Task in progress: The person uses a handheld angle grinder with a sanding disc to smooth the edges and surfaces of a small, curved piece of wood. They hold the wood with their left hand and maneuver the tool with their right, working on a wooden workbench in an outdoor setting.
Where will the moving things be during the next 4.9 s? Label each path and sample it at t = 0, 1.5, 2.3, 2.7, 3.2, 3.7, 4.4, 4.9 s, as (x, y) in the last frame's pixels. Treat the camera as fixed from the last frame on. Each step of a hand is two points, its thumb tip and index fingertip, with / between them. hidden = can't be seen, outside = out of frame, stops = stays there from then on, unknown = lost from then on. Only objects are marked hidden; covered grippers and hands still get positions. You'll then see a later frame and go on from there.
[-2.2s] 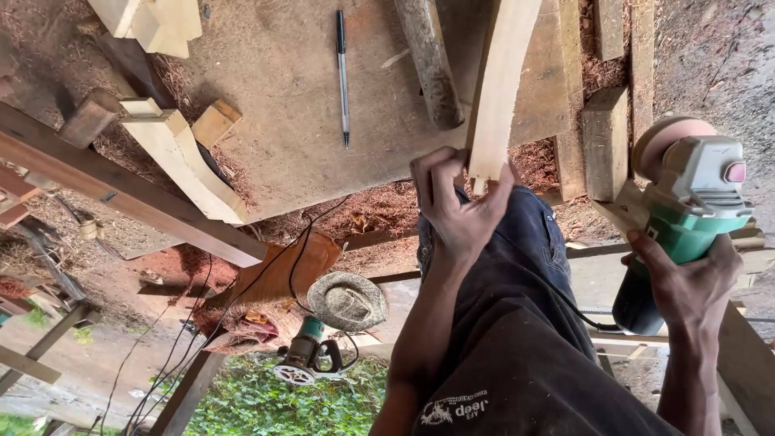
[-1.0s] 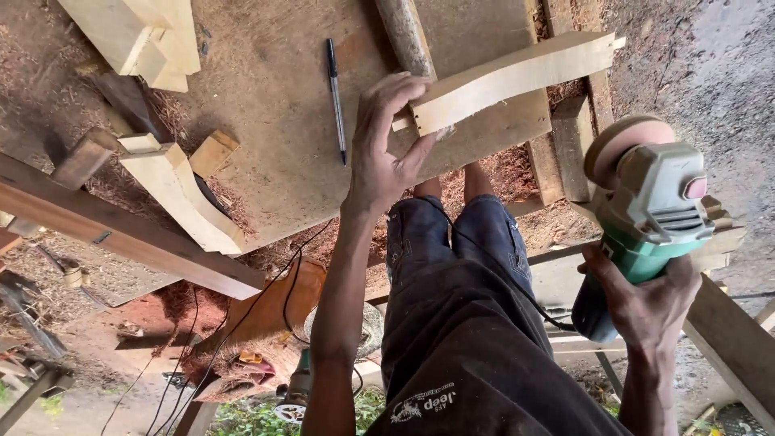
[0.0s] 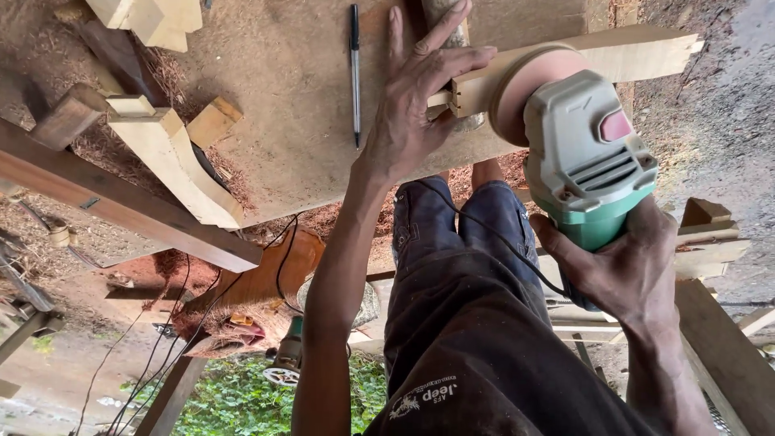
green and grey angle grinder with sanding disc: (584, 176) (603, 163) (598, 163) (559, 160) (617, 150) (681, 153) (729, 202) (699, 228)
curved pale wooden piece with tenons: (575, 56) (576, 60) (575, 61) (578, 59) (568, 62) (581, 54) (519, 27) outside
left hand: (481, 111)/(491, 56) (453, 98)/(492, 53) (468, 91)/(492, 52) (493, 96)/(488, 48) (465, 89)/(495, 56) (452, 98)/(496, 53) (486, 154)/(462, 152) outside
right hand: (539, 218)/(586, 198) (559, 205)/(606, 178) (552, 208)/(594, 193) (533, 210)/(562, 173) (579, 193)/(633, 160) (629, 189)/(720, 139) (657, 217)/(683, 221) (640, 244)/(667, 244)

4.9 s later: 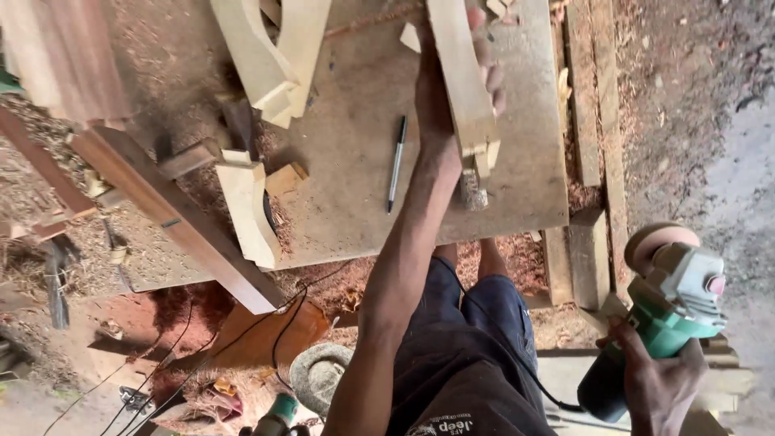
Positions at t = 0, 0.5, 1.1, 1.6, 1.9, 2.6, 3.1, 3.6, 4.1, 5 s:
green and grey angle grinder with sanding disc: (664, 312) (667, 313) (657, 292) (618, 258) (584, 246) (545, 240) (568, 240) (582, 238) (580, 241) (569, 231)
curved pale wooden piece with tenons: (458, 61) (503, 69) (488, 156) (498, 164) (482, 165) (471, 166) (476, 164) stops
left hand: (420, 34)/(485, 18) (525, 50)/(453, 13) (435, 163)/(404, 144) (460, 177)/(409, 157) (453, 172)/(406, 158) (449, 174)/(412, 168) stops
right hand: (617, 321)/(641, 327) (622, 321)/(651, 326) (611, 312)/(642, 301) (571, 288)/(608, 273) (544, 274)/(586, 264) (510, 270)/(552, 255) (529, 267)/(576, 258) (542, 262)/(612, 223) (535, 269)/(571, 259) (533, 258)/(587, 227)

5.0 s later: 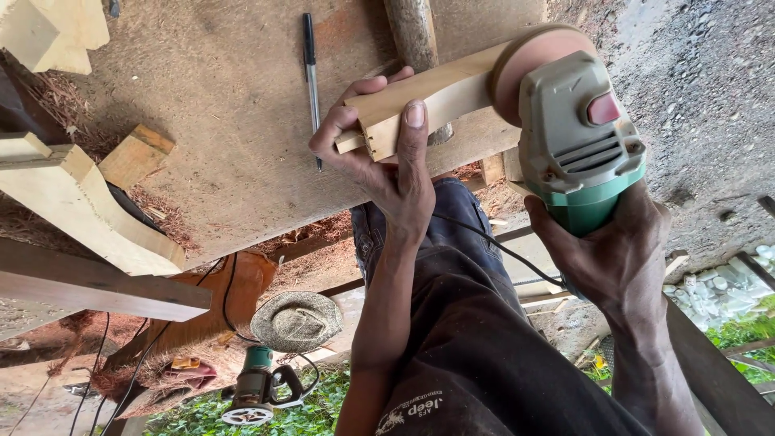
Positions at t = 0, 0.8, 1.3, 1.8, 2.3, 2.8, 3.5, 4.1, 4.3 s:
green and grey angle grinder with sanding disc: (579, 155) (679, 139) (616, 156) (629, 157) (664, 142) (655, 146) (629, 149) (609, 155) (624, 147)
curved pale wooden piece with tenons: (466, 85) (485, 81) (499, 84) (505, 82) (503, 78) (485, 83) (504, 78) (510, 79) (510, 77)
left hand: (412, 114)/(357, 113) (419, 107)/(363, 109) (431, 107)/(378, 109) (433, 104)/(382, 109) (433, 102)/(382, 108) (423, 109)/(371, 106) (428, 105)/(380, 104) (437, 103)/(392, 106) (436, 103)/(393, 108)
right hand: (535, 200)/(599, 145) (608, 185)/(670, 149) (577, 198)/(631, 164) (583, 201)/(633, 169) (609, 182)/(658, 172) (596, 186)/(647, 162) (585, 195)/(648, 161) (581, 202)/(629, 151) (589, 195)/(636, 173)

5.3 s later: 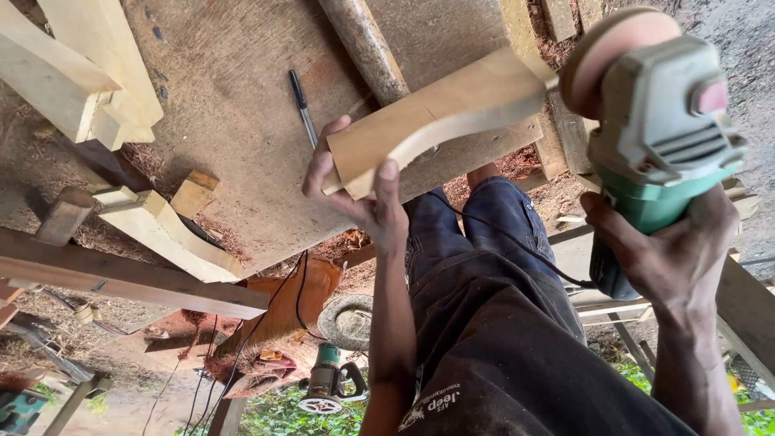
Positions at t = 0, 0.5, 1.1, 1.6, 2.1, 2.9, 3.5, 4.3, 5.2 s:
green and grey angle grinder with sanding disc: (654, 151) (666, 194) (637, 210) (639, 216) (639, 219) (568, 180) (541, 176) (602, 166) (551, 172)
curved pale wooden piece with tenons: (438, 115) (435, 131) (401, 89) hidden hidden (432, 130) (413, 133) (432, 123) (425, 125)
left hand: (386, 162)/(328, 156) (385, 188)/(313, 158) (300, 22)/(301, 109) unknown
right hand: (593, 199)/(634, 170) (604, 218)/(631, 215) (589, 235)/(619, 226) (588, 241)/(608, 227) (595, 242)/(617, 223) (525, 230)/(570, 204) (507, 225)/(559, 179) (555, 211)/(606, 175) (515, 221)/(570, 182)

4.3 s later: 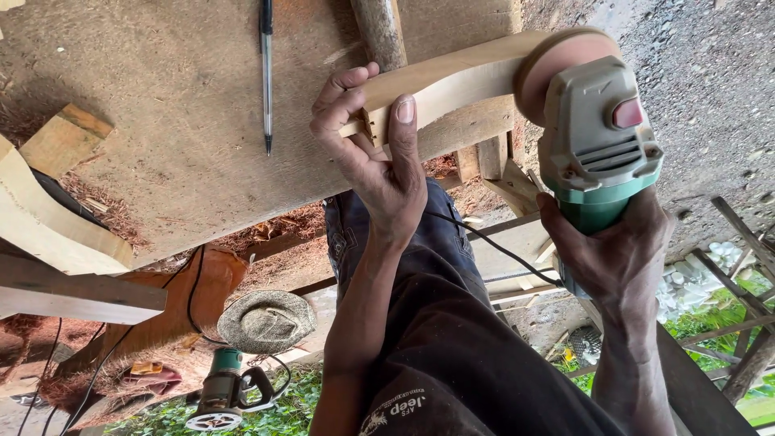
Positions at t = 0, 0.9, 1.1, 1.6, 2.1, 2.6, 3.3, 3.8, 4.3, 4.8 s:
green and grey angle grinder with sanding disc: (596, 157) (547, 159) (556, 157) (580, 155) (639, 145) (539, 158) (569, 148) (601, 147) (584, 155) (614, 149)
curved pale wooden piece with tenons: (470, 80) (463, 81) (466, 79) (467, 75) (469, 73) (460, 74) (473, 74) (476, 70) (485, 68) (487, 68)
left hand: (398, 107)/(364, 96) (401, 106)/(366, 94) (402, 105)/(365, 93) (398, 105)/(366, 94) (397, 105)/(363, 95) (399, 104)/(364, 93) (399, 107)/(365, 95) (398, 105)/(365, 92) (405, 101)/(375, 92) (405, 102)/(379, 91)
right hand: (548, 198)/(595, 167) (508, 207)/(561, 172) (516, 202)/(571, 165) (534, 196)/(612, 131) (573, 184)/(629, 164) (500, 207)/(543, 188) (528, 191)/(596, 135) (556, 190)/(623, 143) (550, 199)/(603, 173) (569, 184)/(635, 143)

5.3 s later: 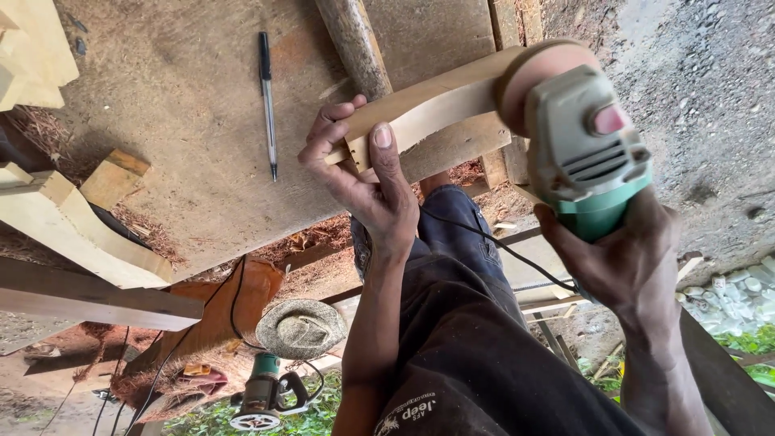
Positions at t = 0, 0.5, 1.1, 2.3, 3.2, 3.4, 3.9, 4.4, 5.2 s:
green and grey angle grinder with sanding disc: (585, 161) (616, 150) (625, 152) (529, 174) (611, 155) (567, 166) (514, 171) (541, 162) (600, 148)
curved pale wooden piece with tenons: (446, 97) (456, 94) (455, 95) (426, 109) (433, 101) (430, 105) (424, 101) (429, 105) (443, 94)
right hand: (543, 208)/(600, 191) (568, 193)/(619, 184) (574, 196)/(610, 165) (495, 221)/(541, 188) (553, 197)/(616, 158) (518, 213)/(559, 178) (483, 220)/(521, 204) (504, 206)/(563, 154) (553, 192)/(616, 152)

